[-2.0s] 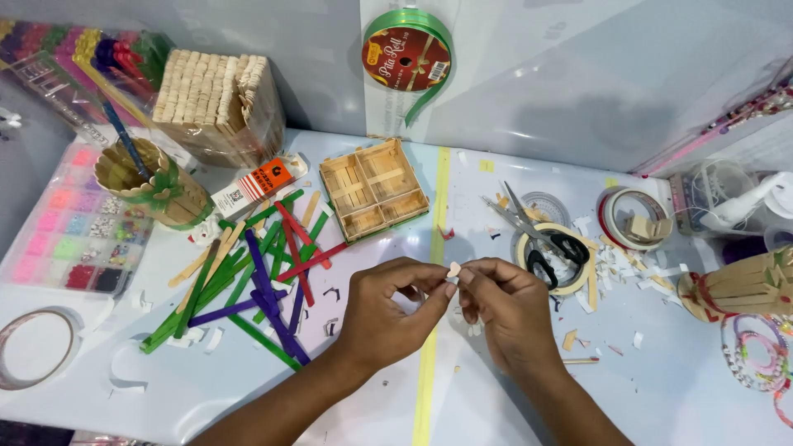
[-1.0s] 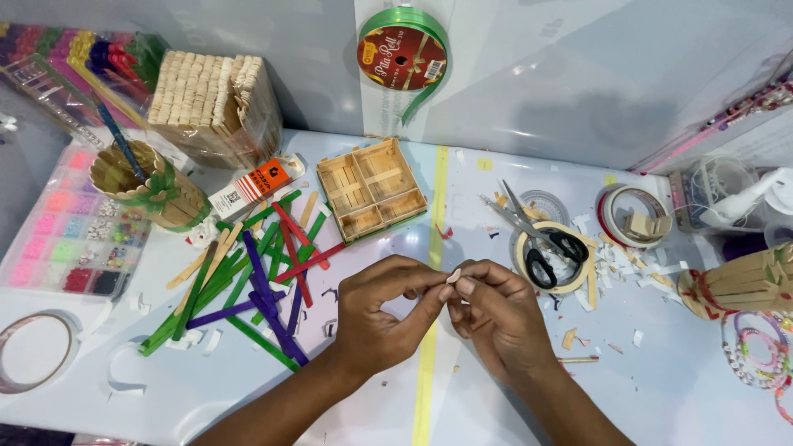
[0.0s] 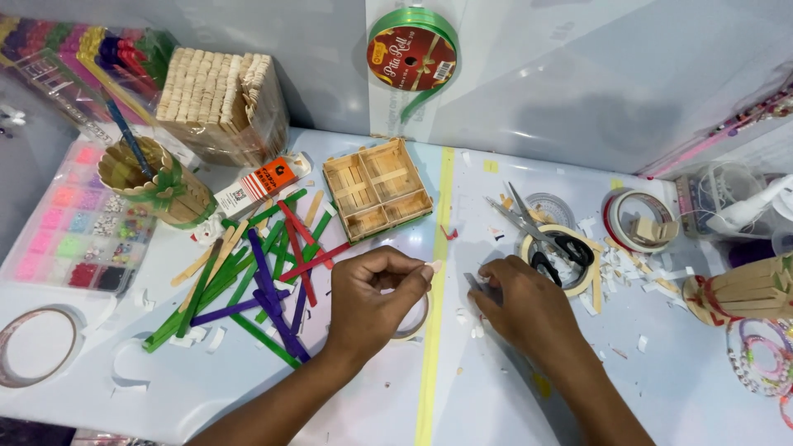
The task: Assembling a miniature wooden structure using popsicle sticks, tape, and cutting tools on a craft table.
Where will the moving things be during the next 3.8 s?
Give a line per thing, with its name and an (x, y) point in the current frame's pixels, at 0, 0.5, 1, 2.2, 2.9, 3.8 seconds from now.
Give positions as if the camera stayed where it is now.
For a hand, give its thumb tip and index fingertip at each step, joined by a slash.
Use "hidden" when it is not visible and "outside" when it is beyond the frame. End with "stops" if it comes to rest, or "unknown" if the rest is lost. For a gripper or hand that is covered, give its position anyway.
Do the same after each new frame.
small red wooden heart piece: (435, 266) (440, 273) (451, 283) (462, 308) (467, 326) (496, 276)
left hand: (428, 272)/(429, 269) (431, 278)/(437, 277) (446, 288)/(444, 296) (458, 311)/(455, 314) (457, 331)/(454, 338) (411, 260)/(408, 248)
right hand: (479, 294)/(486, 273) (472, 281)/(463, 268) (459, 283)/(457, 286) (472, 309)/(460, 298) (465, 319)/(460, 317) (505, 273)/(500, 274)

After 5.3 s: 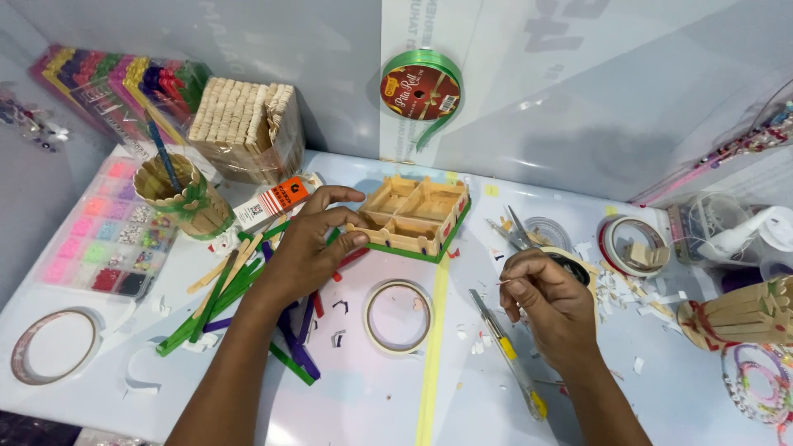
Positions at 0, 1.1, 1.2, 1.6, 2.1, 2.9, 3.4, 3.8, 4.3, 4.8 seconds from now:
popsicle-stick compartment box with green trim: (411, 217) (424, 220) (434, 225) (430, 240) (431, 257) (419, 251) stops
small red wooden heart piece: (504, 282) (495, 269) (494, 268) (497, 264) (449, 264) (427, 255) stops
left hand: (365, 236)/(372, 231) (381, 248)/(385, 248) (398, 255)/(391, 255) (408, 263)/(403, 264) (411, 245)/(411, 258) (409, 237)/(404, 267) (408, 232)/(401, 264) (408, 240)/(409, 257) (411, 244)/(411, 255) (415, 253)/(413, 255)
right hand: (512, 281)/(507, 281) (503, 269)/(496, 269) (503, 266)/(493, 265) (509, 265)/(499, 266) (463, 263)/(459, 260) (448, 250)/(442, 252) (444, 244)/(439, 243) stops

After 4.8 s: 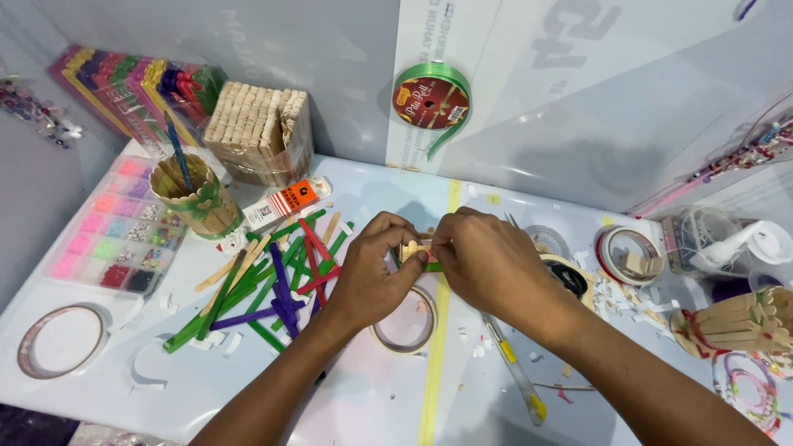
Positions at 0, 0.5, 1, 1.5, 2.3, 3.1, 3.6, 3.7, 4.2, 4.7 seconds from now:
left hand: (423, 256)/(420, 257) (421, 254)/(420, 255) (420, 252)/(419, 254) (420, 253)/(419, 256) (419, 252)/(418, 253) (422, 255)/(420, 257) (420, 254)/(417, 254) (419, 254)/(419, 254) (420, 256)/(418, 256) (413, 243)/(417, 222)
right hand: (452, 252)/(443, 251) (451, 253)/(441, 248) (447, 246)/(437, 246) (446, 246)/(437, 247) (437, 251)/(427, 251) (437, 249)/(427, 249) (438, 255)/(428, 248) (435, 254)/(429, 249) (434, 261)/(434, 258) (430, 260)/(444, 265)

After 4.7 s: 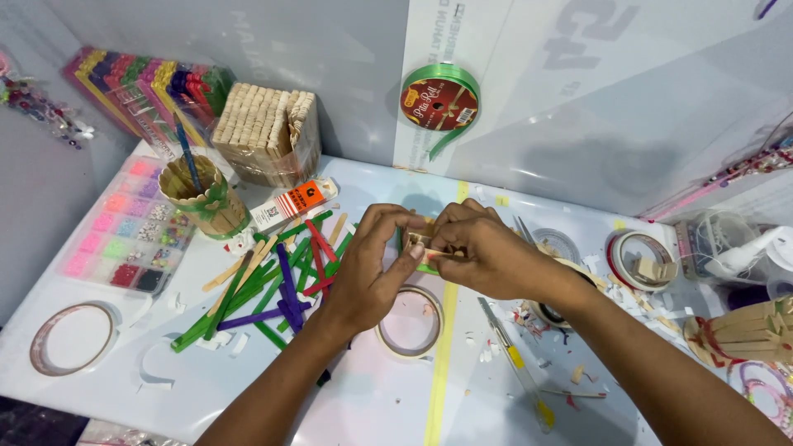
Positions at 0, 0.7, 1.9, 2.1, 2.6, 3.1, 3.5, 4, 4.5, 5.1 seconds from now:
left hand: (418, 247)/(423, 226) (424, 274)/(429, 228) stops
right hand: (436, 263)/(451, 269) (438, 261)/(448, 265) (436, 252)/(443, 261) (438, 251)/(446, 265) (435, 253)/(449, 261) (434, 253)/(446, 261) (432, 254)/(438, 257) (430, 249)/(434, 252) stops

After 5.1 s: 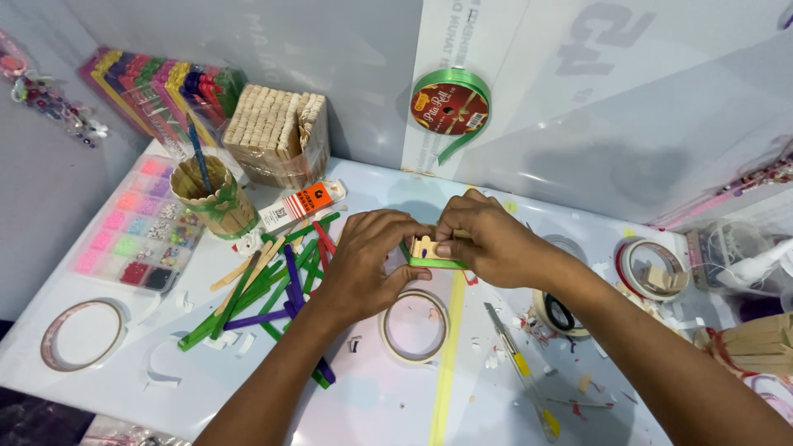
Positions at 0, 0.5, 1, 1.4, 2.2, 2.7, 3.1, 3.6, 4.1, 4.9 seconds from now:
popsicle-stick compartment box with green trim: (435, 249) (433, 251) (431, 250) (433, 249) (430, 220) (430, 222) (430, 222) (432, 221) (428, 215) (430, 233)
small red wooden heart piece: hidden hidden hidden hidden hidden hidden hidden hidden (395, 225) (419, 247)
left hand: (431, 274)/(429, 233) (429, 271)/(428, 231) (428, 271)/(427, 230) (423, 267)/(425, 230) (381, 262)/(410, 213) (371, 231)/(394, 214) (382, 242)/(399, 225) (399, 253)/(402, 246) (382, 221)/(387, 224) (366, 209)/(383, 209)
right hand: (437, 251)/(447, 253) (434, 255)/(447, 255) (428, 254)/(443, 254) (431, 252)/(441, 250) (455, 260)/(453, 250) (444, 315)/(440, 312) (447, 306)/(445, 307) (438, 310)/(436, 305) (493, 228)/(465, 231) (533, 221)/(481, 201)

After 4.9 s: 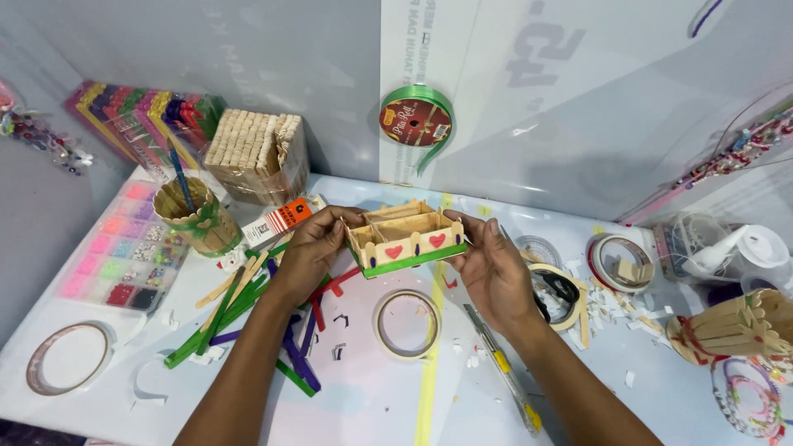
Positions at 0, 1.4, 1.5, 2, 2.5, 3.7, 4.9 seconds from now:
popsicle-stick compartment box with green trim: (404, 238) (436, 225) (437, 227) (442, 231) (430, 227) (401, 240) (401, 240)
left hand: (343, 219)/(360, 219) (381, 246)/(381, 216) (385, 249)/(385, 218) (391, 255)/(386, 223) (382, 252)/(369, 221) (352, 241)/(361, 222) (356, 245)/(365, 225)
right hand: (496, 220)/(450, 205) (498, 194)/(444, 199) (497, 194)/(444, 200) (493, 195)/(438, 202) (469, 226)/(457, 200) (432, 306)/(424, 309) (414, 322)/(407, 314)

